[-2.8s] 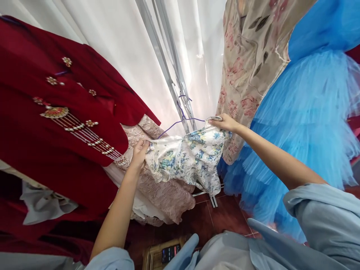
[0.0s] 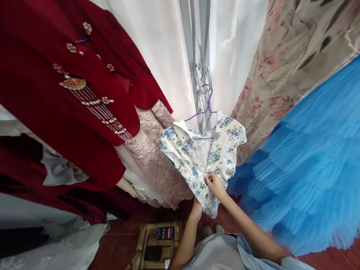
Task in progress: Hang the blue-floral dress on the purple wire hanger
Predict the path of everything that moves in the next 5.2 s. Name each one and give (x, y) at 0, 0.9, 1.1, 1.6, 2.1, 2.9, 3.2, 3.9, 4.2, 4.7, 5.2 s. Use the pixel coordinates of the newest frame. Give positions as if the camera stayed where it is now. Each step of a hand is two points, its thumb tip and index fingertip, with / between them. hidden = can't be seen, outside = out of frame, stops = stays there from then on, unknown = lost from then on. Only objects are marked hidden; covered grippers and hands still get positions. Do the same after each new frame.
blue-floral white dress: (204, 165) (216, 153) (217, 156) (217, 159) (215, 158) (208, 152) (203, 146) (217, 159) (213, 185) (228, 176) (204, 156)
left hand: (202, 190)/(203, 186) (213, 194)/(215, 191) (213, 195)/(216, 189) (221, 197)/(223, 195) (222, 201)/(224, 200) (208, 117)/(208, 118) (176, 110)/(176, 112) unknown
right hand: (205, 178)/(207, 180) (213, 192)/(214, 197) (214, 194)/(214, 199) (221, 191)/(223, 196) (210, 123)/(210, 125) (209, 128)/(207, 134) (206, 163)/(207, 170) (192, 172)/(193, 157) (203, 179)/(205, 183) (254, 143)/(255, 144) (233, 123)/(237, 123)

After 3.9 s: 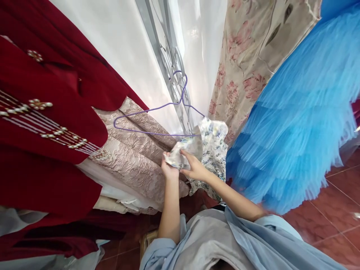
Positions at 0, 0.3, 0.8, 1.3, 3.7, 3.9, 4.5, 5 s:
blue-floral white dress: (205, 151) (206, 179) (219, 166) (191, 152) hidden (200, 155) (202, 160) (191, 159)
right hand: (182, 171)/(180, 155) (194, 175)/(198, 178) (238, 127)/(239, 128) (214, 110)/(218, 109) (216, 186)/(215, 182) (210, 183)/(210, 183) (208, 183)/(209, 189) (186, 126)/(184, 128)

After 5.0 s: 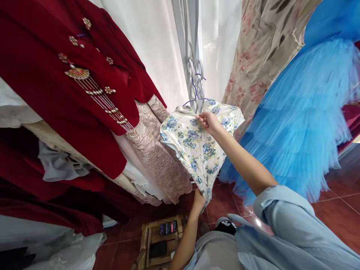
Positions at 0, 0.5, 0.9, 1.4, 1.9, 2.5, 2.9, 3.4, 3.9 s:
blue-floral white dress: (200, 146) (200, 146) (212, 132) (199, 127) (201, 143) (232, 175) (232, 159) (214, 148) (189, 135)
left hand: (210, 192)/(208, 187) (194, 175)/(192, 173) (200, 110)/(200, 108) (170, 101)/(170, 103) (169, 139)/(177, 137) (230, 168)/(226, 163) (215, 176)/(212, 173) (192, 159)/(191, 161) (153, 104)/(151, 105)
right hand: (200, 117)/(198, 118) (200, 105)/(200, 108) (204, 110)/(205, 116) (204, 150)/(208, 156) (205, 164)/(203, 161) (223, 160)/(226, 165) (239, 126)/(245, 128) (214, 102)/(214, 105) (217, 102)/(216, 106)

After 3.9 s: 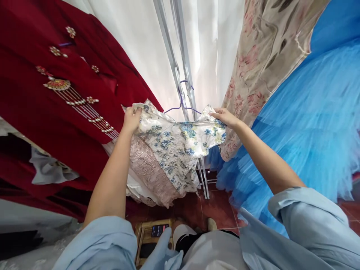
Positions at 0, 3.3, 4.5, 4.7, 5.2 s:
blue-floral white dress: (177, 146) (194, 156) (191, 151) (191, 151) (188, 153)
left hand: (142, 112)/(141, 113) (190, 188)/(190, 189) (190, 187)/(189, 191) (188, 190)/(186, 193) (190, 193)/(189, 197)
right hand: (207, 114)/(208, 117) (201, 185)/(202, 186) (190, 184)/(189, 189) (186, 187)/(185, 192) (188, 161)/(187, 166)

